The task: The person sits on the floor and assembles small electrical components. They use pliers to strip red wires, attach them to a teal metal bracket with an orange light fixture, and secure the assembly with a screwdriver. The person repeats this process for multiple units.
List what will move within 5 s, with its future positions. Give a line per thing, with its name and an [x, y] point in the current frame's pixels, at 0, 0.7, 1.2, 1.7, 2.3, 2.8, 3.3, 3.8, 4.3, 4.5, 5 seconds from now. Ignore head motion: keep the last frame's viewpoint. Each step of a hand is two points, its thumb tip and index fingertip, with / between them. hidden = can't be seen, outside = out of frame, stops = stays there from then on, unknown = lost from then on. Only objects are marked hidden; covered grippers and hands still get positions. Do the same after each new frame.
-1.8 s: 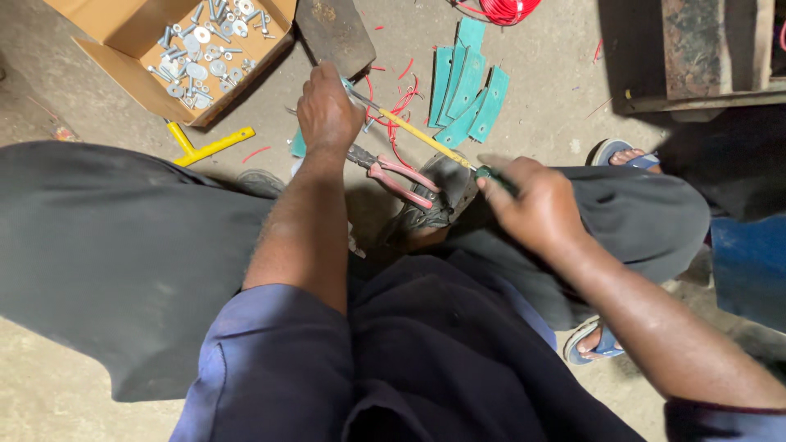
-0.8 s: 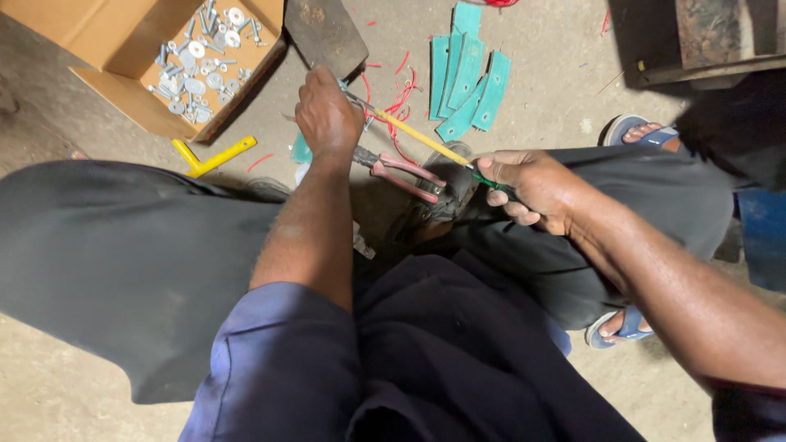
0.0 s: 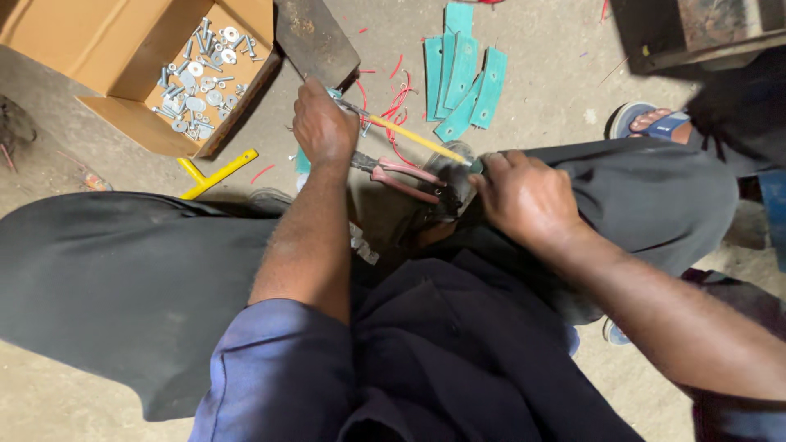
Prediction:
yellow-shaft screwdriver with green handle: [436, 147] [430, 149] [431, 141] [423, 134] [424, 140] [429, 150] [426, 146] [472, 112] [523, 41] [534, 35] [495, 85]
assembled orange light on teal bracket: [336, 97] [338, 96] [339, 97] [339, 96] [338, 97] [337, 97] [337, 98] [339, 88] outside outside outside
left hand: [337, 109]/[322, 91] [337, 111]/[325, 91] [340, 110]/[326, 89] [341, 108]/[327, 89] [344, 110]/[326, 90] [338, 109]/[325, 91] [338, 109]/[326, 92] [358, 100]/[323, 84] outside outside outside
right hand: [470, 183]/[483, 172] [474, 177]/[486, 164] [481, 182]/[483, 158] [486, 186]/[466, 152] [483, 184]/[467, 162] [468, 175]/[453, 182] [474, 178]/[463, 162] [529, 143]/[522, 136] [559, 80]/[561, 73] [566, 76]/[567, 72] [527, 110]/[527, 100]

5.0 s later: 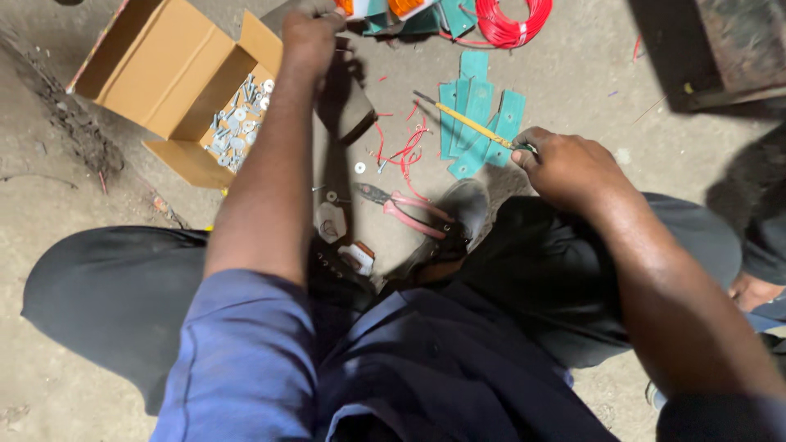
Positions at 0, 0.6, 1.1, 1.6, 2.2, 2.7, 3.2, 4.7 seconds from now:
yellow-shaft screwdriver with green handle: [485, 131] [475, 149] [444, 143] [403, 144] stops
orange light with white base: [329, 221] [329, 221] [348, 223] [380, 175] [381, 170] [388, 194] [388, 190] [362, 159]
left hand: [345, 8]/[348, 8] [321, 199]/[309, 197] [342, 213]/[330, 205] [372, 158]/[354, 153] [376, 156]/[357, 143] [375, 157]/[373, 137] [395, 166]/[397, 170] [363, 150]/[358, 143]
right hand: [515, 157]/[520, 145] [521, 177]/[522, 159] [458, 189]/[463, 168] [390, 200]/[384, 168] [396, 177]/[406, 175] [403, 179]/[407, 172] [406, 165]/[412, 155] [416, 211]/[415, 194]

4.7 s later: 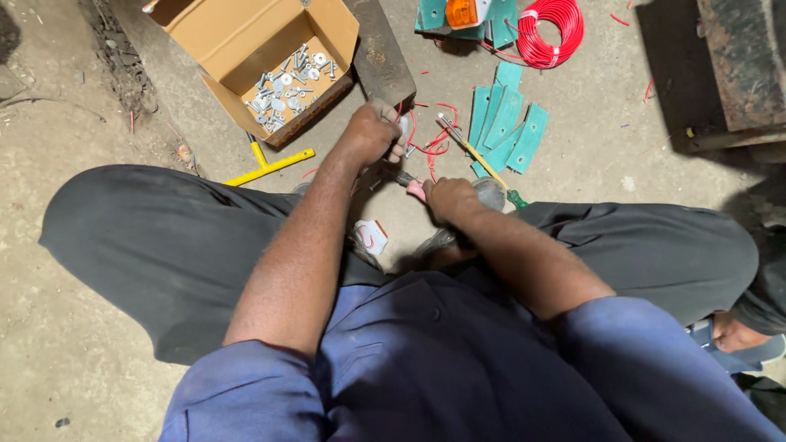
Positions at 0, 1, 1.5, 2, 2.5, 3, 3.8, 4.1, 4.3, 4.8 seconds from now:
pink-handled pliers: [415, 187] [446, 128] [439, 124] [435, 121] [433, 136] [445, 105] [428, 116] [420, 128] [434, 117] [425, 199]
orange light with white base: [402, 129] [402, 115] [396, 103] [396, 106] [401, 119] [395, 108] [392, 111] [387, 116] [381, 97] [376, 118]
left hand: [399, 126]/[395, 119] [411, 102]/[409, 111] [410, 101]/[403, 115] [403, 94]/[397, 98] [391, 80]/[395, 95] [396, 79]/[401, 78] [390, 85]/[392, 95] [370, 72]/[377, 83] [362, 64]/[369, 77] [374, 95]/[381, 89]
right hand: [432, 202]/[433, 187] [464, 184]/[442, 150] [467, 168]/[458, 136] [450, 171]/[441, 162] [458, 172]/[426, 153] [455, 166]/[442, 136] [451, 155]/[445, 138] [443, 173]/[414, 159] [450, 159]/[433, 148] [432, 198]/[449, 204]

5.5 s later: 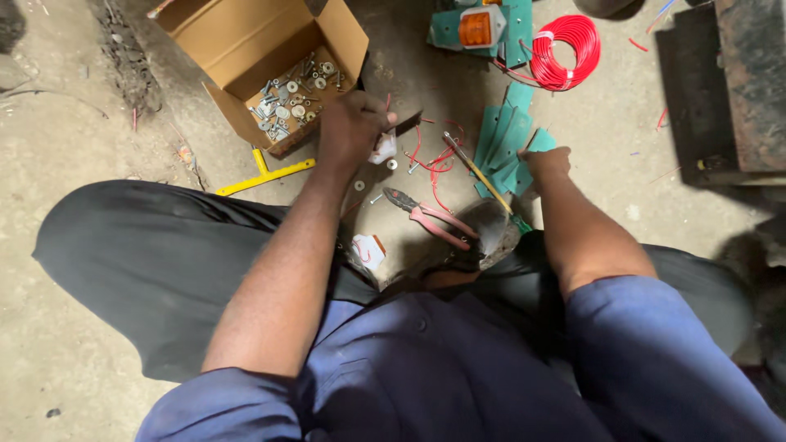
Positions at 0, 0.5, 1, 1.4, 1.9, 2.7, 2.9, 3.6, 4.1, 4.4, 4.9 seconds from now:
orange light with white base: [383, 146] [380, 153] hidden hidden hidden [401, 147] [399, 151] [414, 156] [431, 115] [391, 90] [375, 75]
teal bracket strip with holes: [538, 147] [505, 93] [386, 152] [388, 152] [375, 160] [366, 154] [368, 154] [408, 156] [414, 179] [361, 186] [351, 163]
left hand: [393, 119]/[383, 118] [392, 121]/[387, 120] [406, 126]/[404, 116] [399, 127]/[400, 124] [399, 113]/[398, 122] [400, 110]/[403, 111] [403, 114]/[402, 114] [412, 133]/[396, 113] [444, 156]/[425, 92] [396, 120]/[395, 68] [385, 103]/[383, 62]
right hand: [510, 148]/[558, 151] [516, 92]/[506, 83] [444, 103]/[410, 113] [447, 106]/[419, 111] [435, 112]/[409, 110] [418, 144]/[412, 96] [416, 145]/[410, 97] [448, 87]/[444, 94] [482, 73]/[463, 66] [451, 85]/[448, 84] [463, 91]/[466, 56]

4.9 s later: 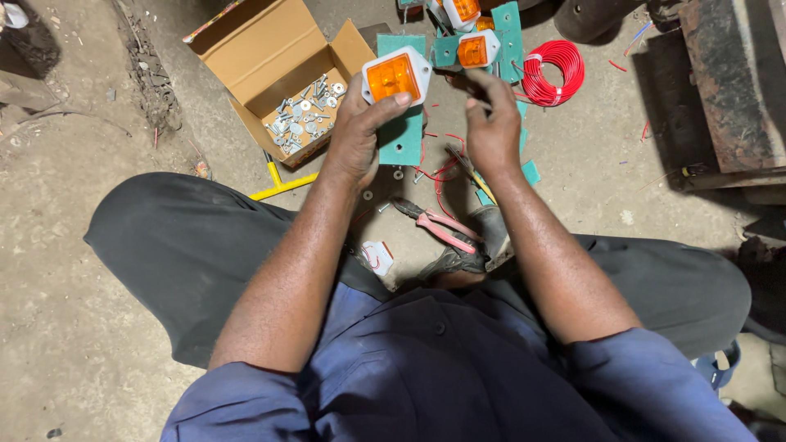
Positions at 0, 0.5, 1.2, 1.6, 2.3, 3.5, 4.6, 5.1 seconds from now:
orange light with white base: [394, 80] [411, 91] [422, 104] [418, 107] [428, 111] stops
teal bracket strip with holes: [400, 123] [411, 135] [412, 144] [404, 149] [411, 165] stops
left hand: [405, 102]/[400, 71] [417, 107]/[411, 81] [436, 116]/[411, 78] [420, 105]/[409, 78] [439, 128]/[420, 85] stops
right hand: [468, 99]/[471, 67] [450, 124]/[440, 95] [421, 134]/[441, 74] [407, 162]/[432, 67] [412, 152]/[438, 75] [414, 147]/[440, 70] [410, 150]/[450, 62] [415, 146]/[444, 68]

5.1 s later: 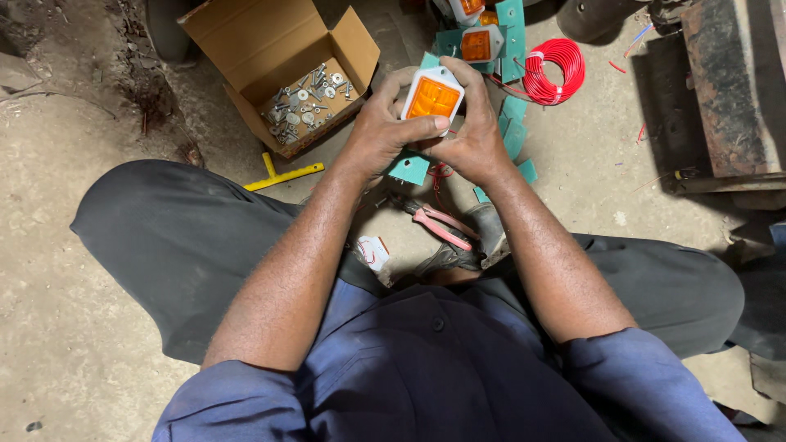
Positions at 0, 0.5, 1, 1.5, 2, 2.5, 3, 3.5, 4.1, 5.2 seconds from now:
orange light with white base: [432, 101] [429, 99] [427, 98] [419, 87] [401, 51] outside outside outside stops
teal bracket strip with holes: [414, 156] [413, 155] [411, 156] [406, 134] [388, 106] [281, 49] [291, 32] [286, 8] [283, 7] [285, 13]
cardboard box of screws and washers: [287, 77] [287, 77] [287, 77] [287, 77] [287, 77] [328, 61] [341, 84] [306, 62] [294, 49] [294, 49]
left hand: [442, 125]/[426, 74] [439, 120]/[426, 79] [440, 119]/[423, 78] [429, 110]/[416, 67] [414, 70]/[403, 29] outside outside outside outside outside
right hand: [414, 140]/[448, 62] [416, 136]/[446, 61] [413, 144]/[442, 63] [424, 134]/[460, 48] [438, 110]/[443, 65] [358, 116]/[347, 102] [330, 143]/[327, 133] [334, 61]/[308, 63] [282, 16]/[263, 29] [294, 61]/[281, 72]

